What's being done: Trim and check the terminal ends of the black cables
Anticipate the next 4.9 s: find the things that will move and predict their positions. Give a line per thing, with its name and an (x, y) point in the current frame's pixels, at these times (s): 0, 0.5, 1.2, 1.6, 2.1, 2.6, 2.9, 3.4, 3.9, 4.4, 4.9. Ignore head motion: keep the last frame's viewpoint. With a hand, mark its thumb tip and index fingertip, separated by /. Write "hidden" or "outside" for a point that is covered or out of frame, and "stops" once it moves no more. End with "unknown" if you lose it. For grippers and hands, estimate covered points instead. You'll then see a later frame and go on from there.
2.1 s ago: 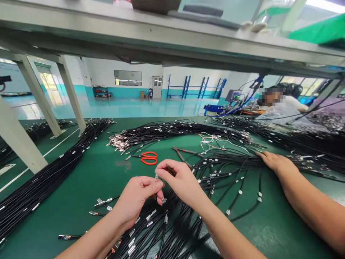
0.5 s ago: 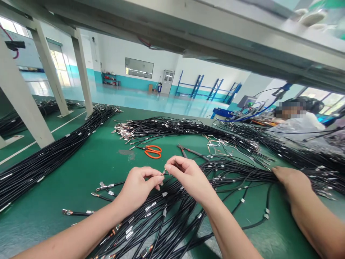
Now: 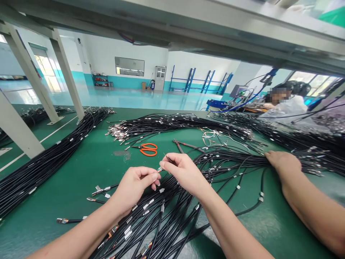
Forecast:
black cable with metal terminal: (161, 170) (160, 171) (158, 171) (123, 184) hidden hidden hidden hidden hidden hidden hidden
black cable with metal terminal: hidden hidden hidden hidden (138, 152) (164, 163) (160, 163) (160, 163) (160, 161) (163, 163) (163, 163)
left hand: (160, 174)/(161, 181) (159, 175)/(162, 180) (156, 170)/(157, 171) (109, 179)/(110, 177) (123, 141)/(123, 145) (161, 166)/(156, 171) (160, 164)/(159, 167) (156, 164)/(157, 168) (157, 161)/(160, 165) (162, 161)/(158, 174) (162, 162)/(164, 163)
right hand: (160, 162)/(167, 171) (160, 163)/(166, 171) (159, 164)/(164, 172) (141, 183)/(144, 189) (157, 160)/(153, 164) (163, 154)/(165, 166) (164, 153)/(167, 166) (166, 151)/(171, 164) (164, 152)/(165, 162) (164, 151)/(168, 166) (164, 152)/(169, 166)

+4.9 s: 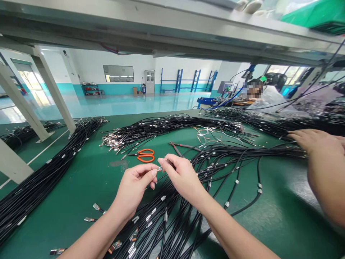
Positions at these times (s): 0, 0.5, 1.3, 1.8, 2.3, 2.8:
left hand: (159, 170)/(161, 169) (160, 170)/(162, 173) (160, 169)/(160, 179) (164, 173)/(162, 169) (163, 173)/(162, 170) (161, 173)/(158, 172)

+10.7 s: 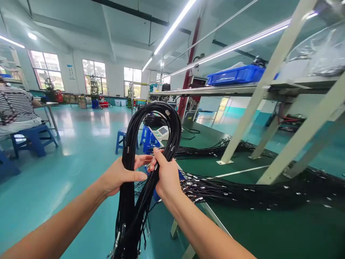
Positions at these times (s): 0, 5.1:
left hand: (147, 176)/(136, 173) outside

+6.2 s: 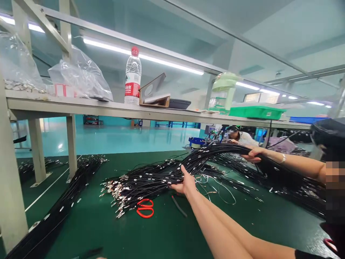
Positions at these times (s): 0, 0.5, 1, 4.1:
bundle of black cables with metal terminals: (191, 160) (191, 160) (191, 155) outside

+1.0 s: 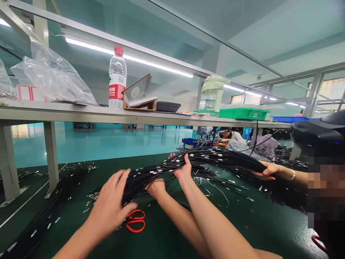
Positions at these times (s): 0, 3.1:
bundle of black cables with metal terminals: (181, 162) outside
left hand: (130, 204)/(130, 176) outside
right hand: (185, 154)/(177, 154) (154, 163)/(151, 165)

